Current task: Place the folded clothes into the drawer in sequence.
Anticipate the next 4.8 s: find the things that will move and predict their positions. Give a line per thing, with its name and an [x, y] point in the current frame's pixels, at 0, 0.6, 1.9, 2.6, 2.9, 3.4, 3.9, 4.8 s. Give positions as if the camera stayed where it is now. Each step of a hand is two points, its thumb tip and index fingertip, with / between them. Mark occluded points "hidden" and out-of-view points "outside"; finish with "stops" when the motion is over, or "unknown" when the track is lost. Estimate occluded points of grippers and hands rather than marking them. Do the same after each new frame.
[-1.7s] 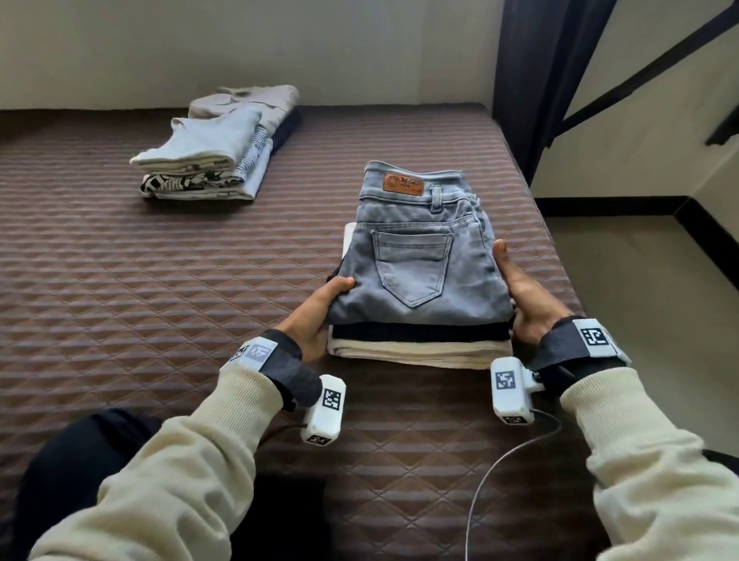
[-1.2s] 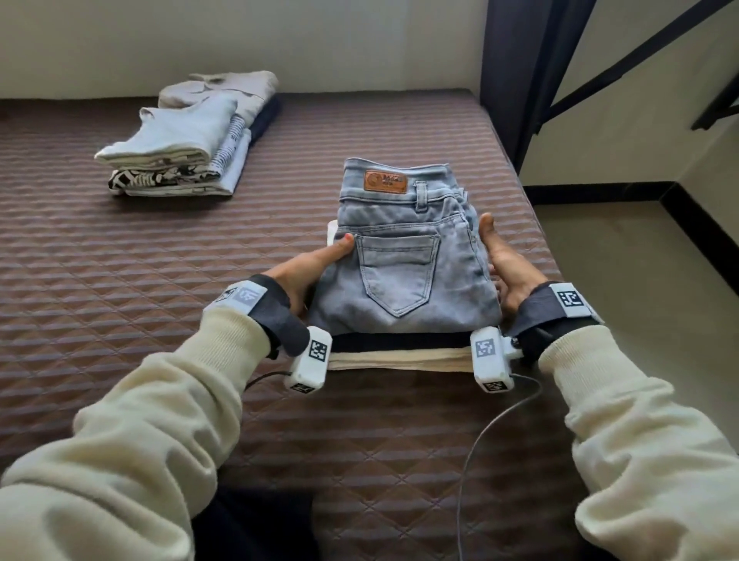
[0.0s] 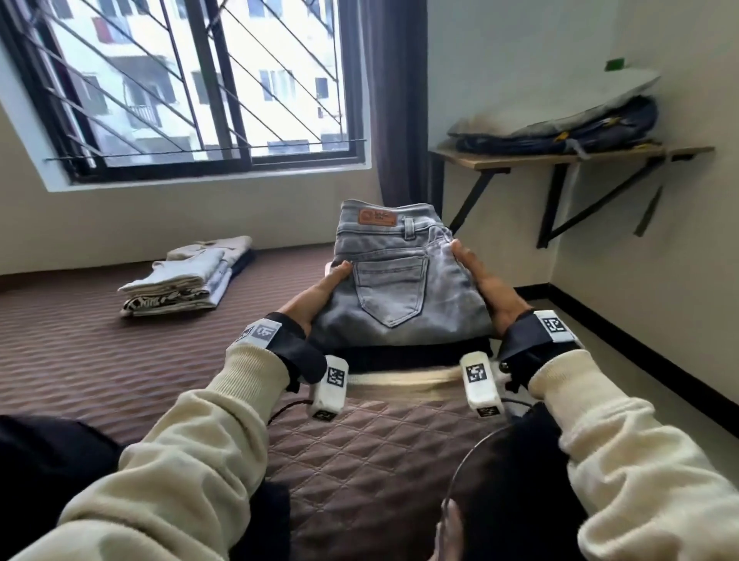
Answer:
folded pants stack topped by gray jeans: [402, 289] [483, 289] outside hidden hidden hidden hidden hidden
left hand: [352, 261]/[374, 281] [442, 254]/[456, 274] outside unknown
right hand: [452, 239]/[420, 260] [533, 252]/[501, 268] outside unknown

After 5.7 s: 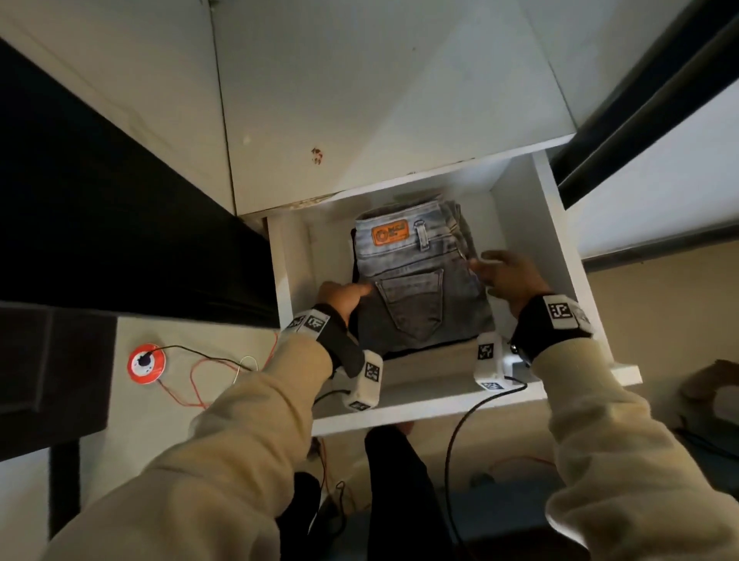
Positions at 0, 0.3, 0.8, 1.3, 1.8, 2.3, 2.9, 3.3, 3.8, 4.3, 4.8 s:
white drawer with metal handle: [433, 359] [433, 359] [432, 353] [424, 275] [408, 217] [404, 207] [375, 236] hidden hidden hidden hidden
left hand: [376, 282]/[360, 290] [433, 366]/[437, 316] [398, 423]/[427, 336] [384, 308]/[361, 208] [350, 233]/[339, 179] [343, 209]/[338, 167] [236, 411]/[242, 388] outside outside outside outside
right hand: [461, 261]/[477, 259] [458, 357]/[456, 317] [478, 399]/[462, 351] [464, 285]/[471, 184] [447, 201]/[447, 142] [457, 223]/[455, 172] [275, 377]/[285, 364] outside outside outside outside

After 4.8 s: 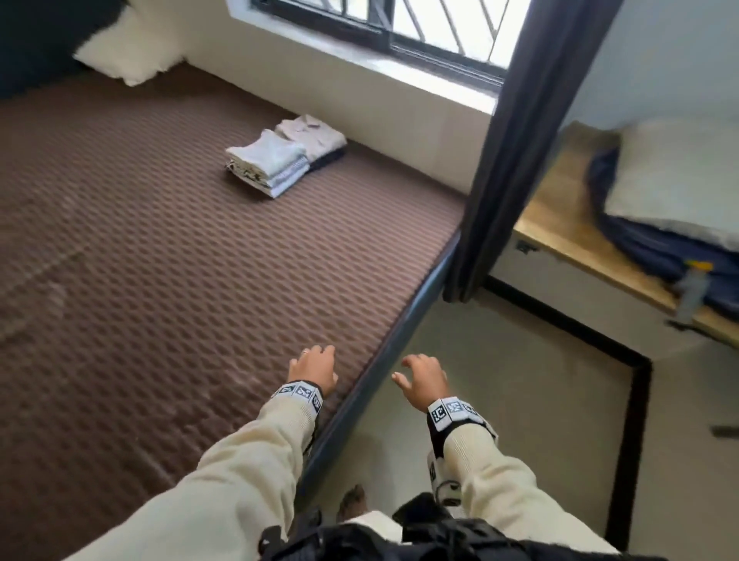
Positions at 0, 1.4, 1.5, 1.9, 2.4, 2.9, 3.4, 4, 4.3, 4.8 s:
folded T-shirt stack with white top: [268, 162] [267, 152] [267, 152] [270, 151] [271, 154] [318, 214] [336, 238] [345, 236] [332, 241] [176, 419]
left hand: [335, 373]/[331, 351] [276, 241]/[264, 219] [276, 240]/[265, 219] [279, 247]/[267, 223] [278, 249]/[269, 226] [292, 248]/[295, 258] [326, 243]/[302, 272] [316, 249]/[313, 273] [299, 259]/[300, 280] [123, 454]/[140, 460]
right hand: [393, 371]/[403, 360] [273, 150]/[286, 173] [277, 161]/[289, 173] [276, 154]/[288, 172] [275, 167]/[287, 177] [330, 245]/[336, 256] [366, 222]/[378, 232] [352, 217]/[362, 252] [338, 236]/[342, 247] [179, 374]/[194, 381]

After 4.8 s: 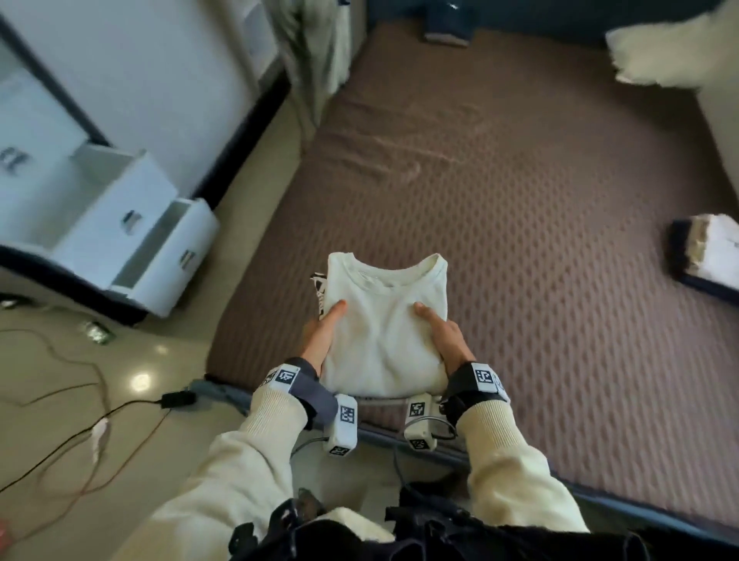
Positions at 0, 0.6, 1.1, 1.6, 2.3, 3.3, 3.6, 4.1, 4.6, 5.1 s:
folded T-shirt stack with white top: [383, 326] [22, 320] outside outside outside [29, 150] [42, 168] [30, 158] [8, 144] [8, 144]
white drawer with metal handle: [104, 214] [104, 214] [104, 214] [104, 214] [104, 214] [104, 214] [104, 214] [104, 214] [95, 208] [77, 201]
left hand: [346, 302]/[345, 313] [29, 308]/[61, 320] outside outside outside [45, 200]/[62, 207] [48, 211]/[57, 217] [56, 213]/[59, 215] [80, 217]/[73, 220] [50, 218]/[58, 228]
right hand: [414, 304]/[412, 315] [115, 274]/[149, 290] outside/[54, 255] outside outside [70, 168]/[78, 175] [72, 177]/[76, 184] [81, 173]/[80, 172] [104, 184]/[120, 189] [76, 177]/[74, 179]

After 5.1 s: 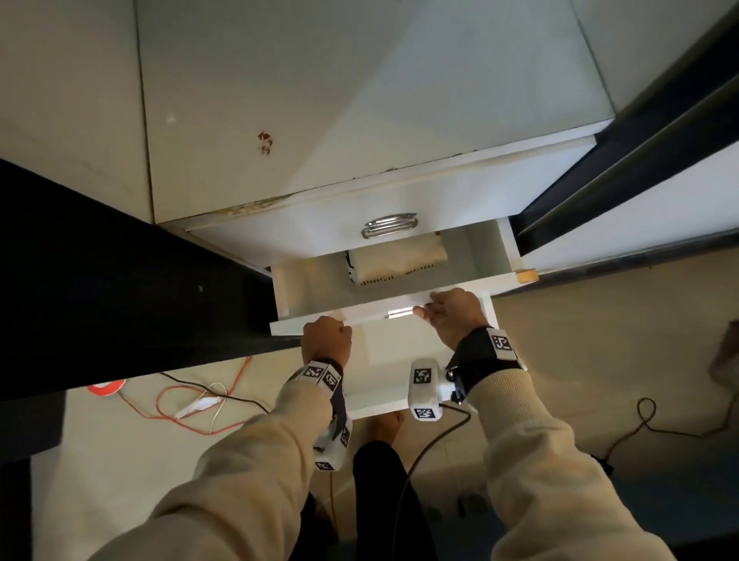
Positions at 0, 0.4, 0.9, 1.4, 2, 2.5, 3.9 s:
white drawer with metal handle: [398, 291] [389, 257] [385, 251] [387, 257] [387, 257] hidden hidden
left hand: [344, 324]/[339, 333] [340, 301]/[332, 268] [328, 298]/[335, 257] [313, 358]/[326, 345] outside outside outside
right hand: [429, 301]/[424, 296] [421, 254]/[416, 235] [421, 249]/[424, 233] [396, 356]/[394, 352] outside outside outside

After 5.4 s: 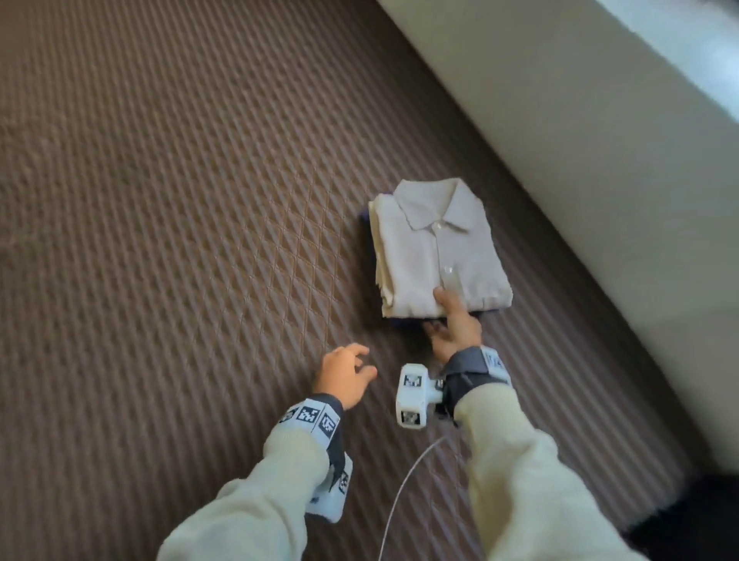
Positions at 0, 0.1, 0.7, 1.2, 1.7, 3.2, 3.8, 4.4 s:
folded collared shirt stack: [436, 250] [441, 304] [439, 486] [433, 489] outside hidden hidden outside
left hand: [374, 366]/[367, 350] [378, 396]/[370, 388] [423, 502]/[358, 472] [380, 455]/[364, 466] outside unknown
right hand: [431, 290]/[442, 296] [435, 353]/[444, 355] [495, 529]/[543, 534] [471, 465]/[474, 466] outside unknown

